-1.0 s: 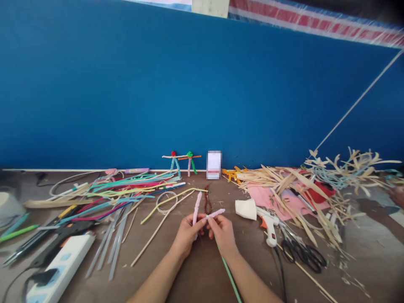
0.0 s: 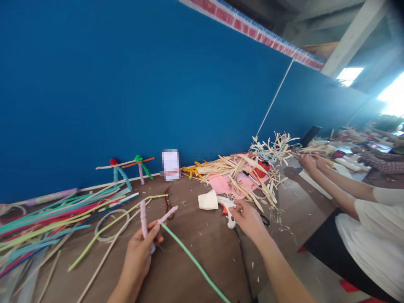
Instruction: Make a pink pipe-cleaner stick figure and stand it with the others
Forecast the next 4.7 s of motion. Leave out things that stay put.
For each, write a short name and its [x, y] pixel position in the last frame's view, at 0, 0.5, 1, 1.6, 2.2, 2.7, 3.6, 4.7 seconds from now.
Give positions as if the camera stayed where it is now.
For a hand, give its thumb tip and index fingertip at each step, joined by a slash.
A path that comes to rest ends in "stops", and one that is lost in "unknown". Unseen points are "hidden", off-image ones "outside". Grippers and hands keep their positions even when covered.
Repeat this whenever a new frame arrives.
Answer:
mint green pipe cleaner: [194, 262] [196, 265] [191, 270] [189, 269] [190, 269] [191, 271] [191, 267] [189, 268]
white hot glue gun: [228, 207] [233, 199] [259, 190] [195, 206] [189, 211] [206, 199] [223, 203] [221, 210]
left hand: [159, 226]/[158, 222] [161, 229]/[161, 223] [160, 229]/[162, 224] [163, 229]/[165, 226] [165, 230]/[167, 227] [164, 231]/[165, 227] [162, 230]/[163, 227] [166, 232]/[170, 228]
right hand: [230, 209]/[232, 204] [234, 208]/[241, 192] [252, 203]/[259, 189] [204, 217]/[201, 196] [204, 218]/[195, 199] [214, 210]/[216, 188] [228, 210]/[229, 199] [171, 229]/[168, 230]

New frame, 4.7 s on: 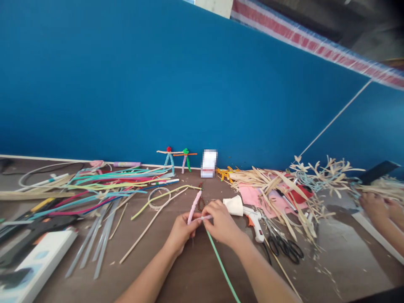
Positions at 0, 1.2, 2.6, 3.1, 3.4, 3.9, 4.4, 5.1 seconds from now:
pink pipe-cleaner figure: [193, 215] [190, 213] [194, 220] [184, 213] [178, 216] [183, 210] [193, 216] [194, 219]
mint green pipe cleaner: [219, 259] [206, 258] [203, 200] [192, 195] [204, 207] [246, 252] [243, 248] [204, 223]
left hand: [203, 219]/[203, 218] [199, 217]/[197, 221] [204, 223]/[204, 228] [192, 216]/[191, 220] [184, 222]/[182, 226] [194, 211]/[194, 213] [198, 221]/[200, 221] [203, 224]/[203, 227]
right hand: [206, 219]/[204, 218] [209, 221]/[201, 212] [200, 218]/[201, 219] [199, 213]/[192, 201] [192, 218]/[185, 217] [200, 220]/[196, 215] [207, 228]/[203, 226] [207, 223]/[205, 225]

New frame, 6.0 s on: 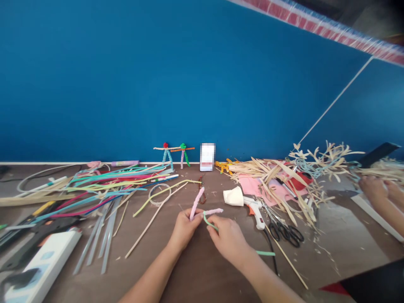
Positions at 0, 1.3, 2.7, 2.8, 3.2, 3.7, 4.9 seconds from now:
mint green pipe cleaner: [213, 226] [205, 218] [209, 219] [211, 217] [208, 219] [206, 214] [250, 244]
left hand: [204, 214]/[204, 214] [202, 213]/[201, 214] [205, 220]/[208, 221] [207, 222]/[210, 225] [208, 220]/[208, 224] [205, 215]/[204, 216] [204, 216]/[206, 215]
right hand: [211, 227]/[209, 227] [205, 221]/[205, 231] [212, 220]/[211, 224] [214, 217]/[212, 221] [211, 215]/[212, 221] [207, 218]/[208, 222] [214, 227]/[210, 223]

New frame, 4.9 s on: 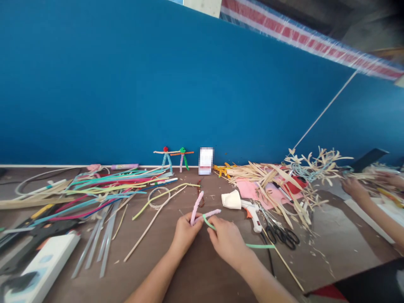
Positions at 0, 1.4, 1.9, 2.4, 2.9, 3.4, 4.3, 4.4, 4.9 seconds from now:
pink pipe-cleaner figure: [196, 214] [205, 225] [201, 224] [198, 223] [199, 223] [202, 222] [197, 225] [194, 223] [199, 226]
mint green pipe cleaner: [247, 246] [216, 231] [240, 252] [232, 276] [234, 281] [249, 293] [229, 258] [226, 264] [207, 236]
left hand: [203, 218]/[204, 218] [212, 233]/[212, 236] [209, 230]/[208, 233] [206, 227]/[206, 226] [207, 227]/[207, 224] [206, 229]/[207, 230] [204, 231]/[201, 232] [202, 228]/[200, 230] [203, 233]/[204, 233]
right hand: [212, 230]/[209, 226] [218, 229]/[215, 232] [212, 224]/[211, 223] [207, 230]/[204, 235] [210, 229]/[206, 236] [211, 244]/[208, 239] [205, 230]/[203, 233] [204, 229]/[201, 237] [207, 243]/[205, 244]

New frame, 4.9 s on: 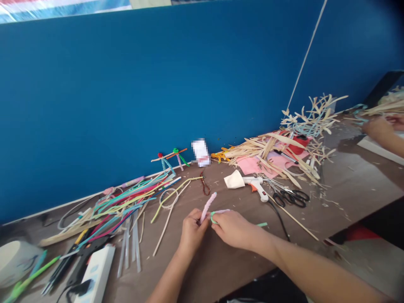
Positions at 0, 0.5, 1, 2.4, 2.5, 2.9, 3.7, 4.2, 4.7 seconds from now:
pink pipe-cleaner figure: [205, 212] [206, 219] [204, 218] [203, 217] [203, 217] [202, 213] [207, 222] [200, 213] [206, 220]
mint green pipe cleaner: [213, 219] [240, 222] [236, 231] [235, 230] [236, 230] [211, 212] [215, 225] [209, 214] [214, 223]
left hand: [209, 217]/[212, 216] [212, 226]/[212, 226] [210, 221]/[209, 225] [205, 217]/[208, 221] [205, 218]/[209, 222] [206, 214]/[210, 219] [210, 226]/[212, 234] [204, 215]/[205, 218] [209, 224]/[210, 225]
right hand: [214, 224]/[214, 226] [212, 218]/[214, 219] [211, 214]/[214, 215] [212, 217]/[213, 220] [213, 216]/[213, 218] [211, 217]/[212, 227] [211, 219]/[212, 221] [212, 225]/[213, 231] [210, 216]/[212, 222]

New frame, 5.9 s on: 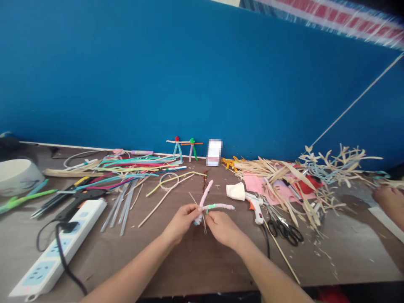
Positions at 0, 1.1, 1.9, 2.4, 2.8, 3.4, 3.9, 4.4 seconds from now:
pink pipe-cleaner figure: [202, 207] [205, 213] [206, 208] [202, 209] [202, 208] [205, 218] [203, 205] [203, 207]
mint green pipe cleaner: [210, 207] [212, 218] [209, 212] [213, 214] [209, 211] [212, 225] [208, 208] [209, 208]
left hand: [202, 207]/[202, 217] [205, 217]/[206, 218] [204, 213]/[203, 219] [204, 214]/[205, 214] [201, 213]/[202, 216] [205, 224]/[206, 223] [203, 208]/[204, 212] [205, 210]/[206, 213]
right hand: [207, 216]/[207, 227] [210, 211]/[210, 214] [211, 212]/[206, 212] [207, 209]/[206, 211] [206, 222]/[202, 220] [208, 216]/[208, 220] [210, 219]/[205, 215] [211, 221]/[206, 219]

